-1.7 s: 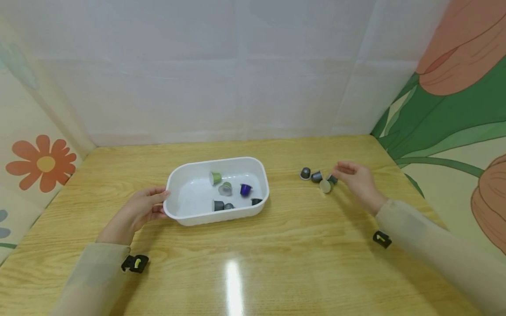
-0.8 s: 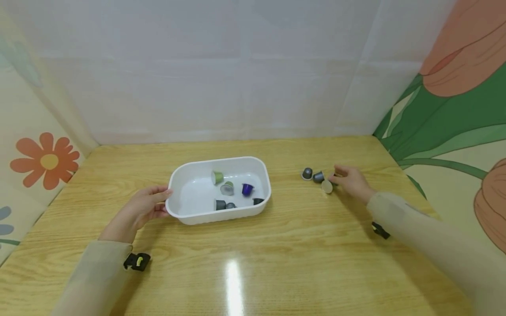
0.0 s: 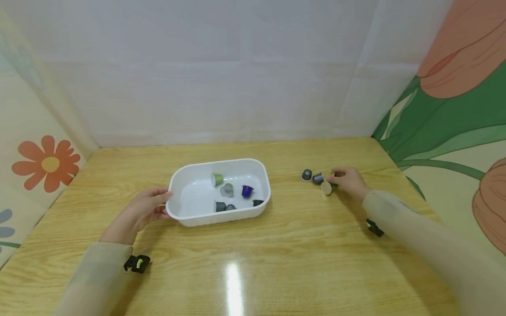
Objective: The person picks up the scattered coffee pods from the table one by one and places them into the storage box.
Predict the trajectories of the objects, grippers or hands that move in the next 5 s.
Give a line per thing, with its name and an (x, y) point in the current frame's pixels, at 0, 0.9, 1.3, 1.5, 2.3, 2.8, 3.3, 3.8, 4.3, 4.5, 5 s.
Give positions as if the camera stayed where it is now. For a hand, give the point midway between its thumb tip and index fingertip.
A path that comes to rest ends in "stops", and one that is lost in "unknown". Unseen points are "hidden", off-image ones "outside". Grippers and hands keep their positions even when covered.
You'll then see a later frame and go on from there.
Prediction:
dark gray-green coffee pod: (333, 179) (340, 169) (337, 166) (332, 166) (314, 162) (302, 159) (294, 161) (280, 166) (266, 174) (261, 177) (252, 183)
right hand: (321, 173) (330, 161) (328, 158) (324, 157) (307, 155) (295, 152) (288, 155) (272, 160) (259, 168) (253, 172) (243, 180)

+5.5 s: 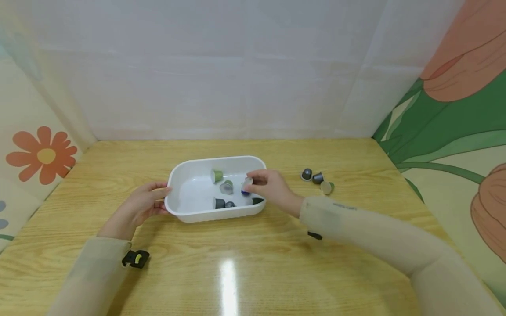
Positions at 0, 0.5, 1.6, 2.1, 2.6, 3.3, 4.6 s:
dark gray-green coffee pod: (247, 184) (245, 188) (240, 201) stops
right hand: (237, 182) (233, 185) (281, 177) (302, 177) (315, 179) (318, 184) (315, 187)

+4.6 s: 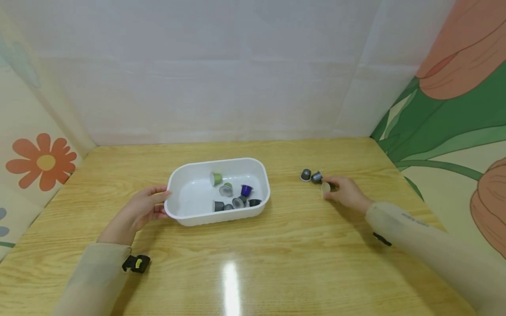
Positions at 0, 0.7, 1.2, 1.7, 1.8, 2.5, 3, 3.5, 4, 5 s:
olive coffee pod with silver lid: (327, 188) (327, 187) (324, 184) (317, 178) (314, 178) (297, 174) (287, 174) (276, 176) (268, 174) (234, 178)
right hand: (314, 187) (315, 185) (314, 182) (307, 176) (304, 176) (287, 172) (276, 173) (265, 174) (255, 175) (222, 178)

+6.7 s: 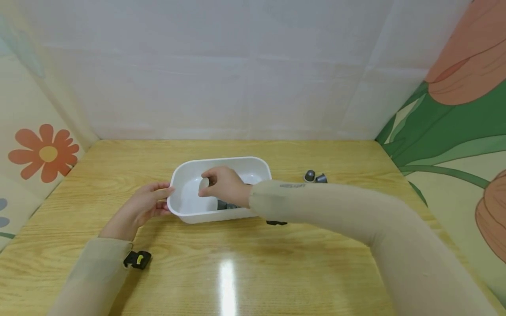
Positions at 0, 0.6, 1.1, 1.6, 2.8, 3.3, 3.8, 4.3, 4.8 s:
olive coffee pod with silver lid: (205, 184) (209, 205) stops
right hand: (191, 184) (189, 184) (205, 182) (224, 181) (248, 182) (256, 180) (265, 180) (276, 178) (296, 177)

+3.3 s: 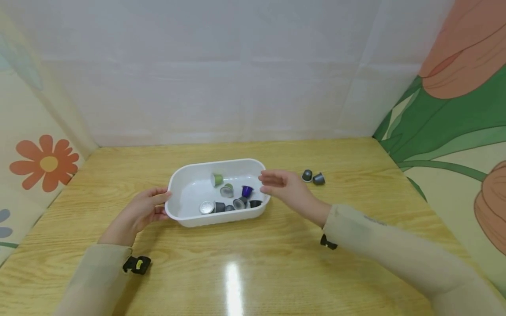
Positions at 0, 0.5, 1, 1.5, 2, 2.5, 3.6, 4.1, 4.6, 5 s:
right hand: (251, 181) (261, 181) (272, 179) (292, 177) (303, 177) (309, 177) stops

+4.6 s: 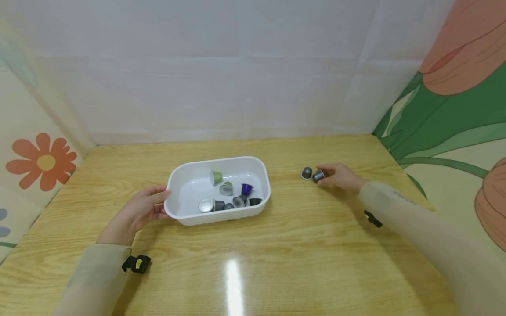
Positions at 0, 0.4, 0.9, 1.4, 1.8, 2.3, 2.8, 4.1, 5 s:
blue-gray coffee pod: (319, 176) (318, 177) (321, 175) (324, 174) (324, 173) (316, 171) (304, 168) (276, 169) (254, 168)
right hand: (308, 174) (309, 175) (312, 174) (316, 171) (316, 171) (308, 169) (297, 166) (269, 167) (247, 168)

